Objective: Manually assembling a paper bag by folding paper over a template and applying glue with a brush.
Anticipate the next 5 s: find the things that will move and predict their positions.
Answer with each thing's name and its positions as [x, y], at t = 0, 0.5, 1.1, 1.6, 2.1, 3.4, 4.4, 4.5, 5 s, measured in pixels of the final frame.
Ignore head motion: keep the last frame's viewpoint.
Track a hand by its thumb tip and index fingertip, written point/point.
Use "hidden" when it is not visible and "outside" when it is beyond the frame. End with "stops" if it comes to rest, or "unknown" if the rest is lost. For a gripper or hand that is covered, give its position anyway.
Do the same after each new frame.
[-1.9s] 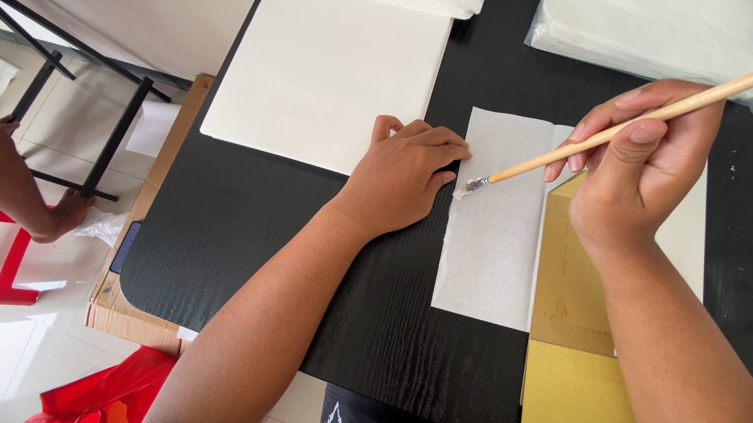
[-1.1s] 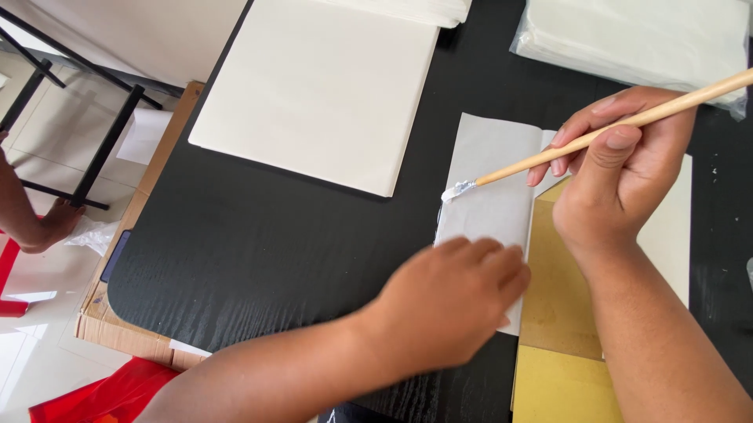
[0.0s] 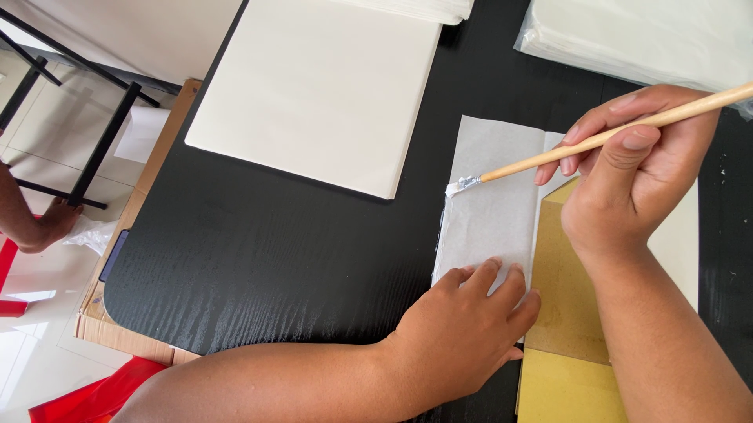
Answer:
wooden-handled glue brush: [600, 140] [597, 141] [596, 132] [595, 136] [594, 136] [601, 127] stops
right hand: [643, 125]/[628, 113] [651, 123]/[635, 113] [655, 95]/[645, 104] [658, 104]/[643, 107] [635, 121]/[632, 109] [619, 129]/[608, 116] [621, 120]/[608, 109] [627, 118]/[617, 110] [633, 118]/[620, 112]

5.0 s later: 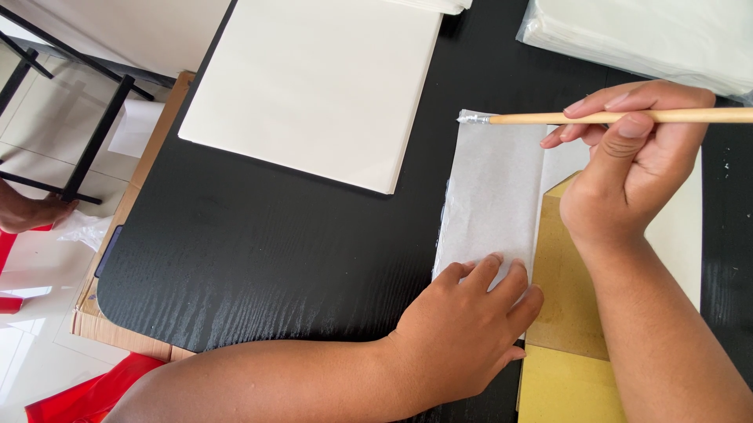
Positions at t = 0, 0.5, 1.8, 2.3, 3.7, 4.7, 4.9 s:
wooden-handled glue brush: [606, 118] [606, 118] [608, 122] [608, 124] [603, 135] [608, 140] [606, 146]
right hand: [641, 110]/[625, 105] [645, 112]/[626, 106] [643, 115]/[639, 110] [652, 112]/[642, 109] [638, 123]/[635, 120] [685, 135]/[657, 121] [660, 144]/[638, 128]

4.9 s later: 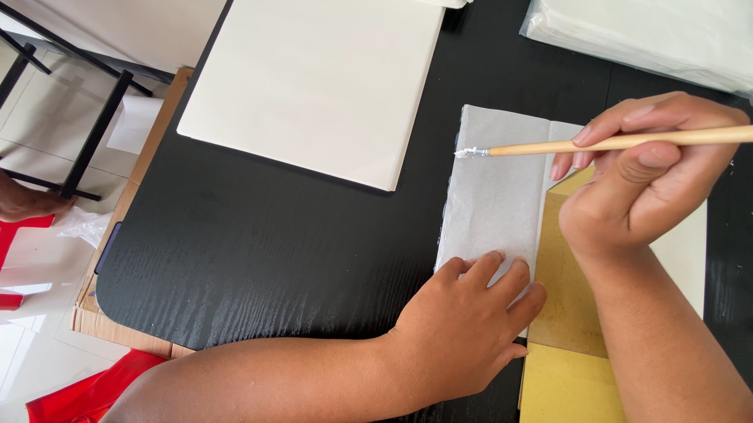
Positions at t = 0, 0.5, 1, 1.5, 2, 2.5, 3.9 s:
wooden-handled glue brush: [612, 142] [605, 154] [604, 155] [606, 159] [607, 130] [604, 151] [591, 203]
right hand: [668, 140]/[644, 124] [630, 160]/[607, 133] [638, 159]/[614, 134] [668, 154]/[646, 130] [639, 133]/[623, 114] [625, 155]/[606, 133] [628, 208]/[603, 177]

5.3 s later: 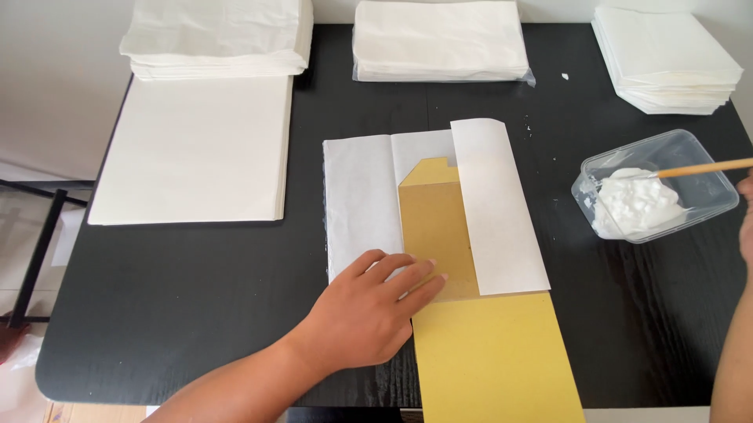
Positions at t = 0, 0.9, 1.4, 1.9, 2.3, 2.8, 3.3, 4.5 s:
creased white paper sheet: [429, 211] [441, 218] [439, 218] [435, 215] [438, 218] [439, 218] [463, 220] [452, 208]
left hand: [406, 307]/[437, 279] [368, 121]/[382, 120] [364, 126]/[372, 112] [351, 127]/[371, 113] [371, 113]/[380, 131] [374, 124]/[382, 128] [399, 160]/[417, 118] [410, 291]/[416, 289]

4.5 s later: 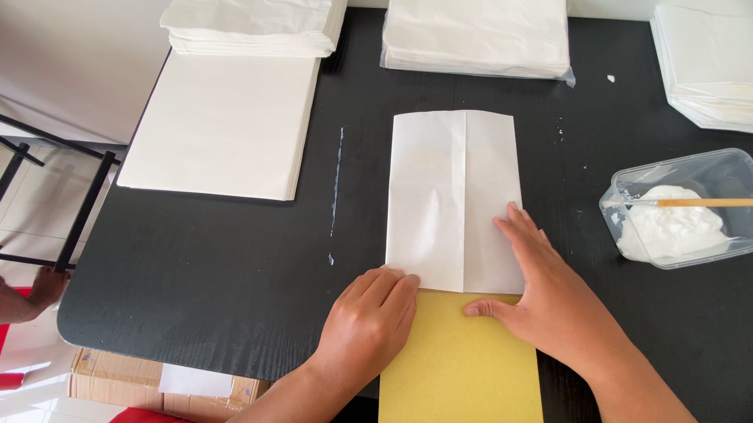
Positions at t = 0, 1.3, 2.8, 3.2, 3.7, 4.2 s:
left hand: [409, 286]/[414, 285] [424, 295]/[409, 278] stops
right hand: [465, 311]/[498, 218] [467, 306]/[487, 225] [478, 331]/[487, 265] [481, 335]/[482, 285] stops

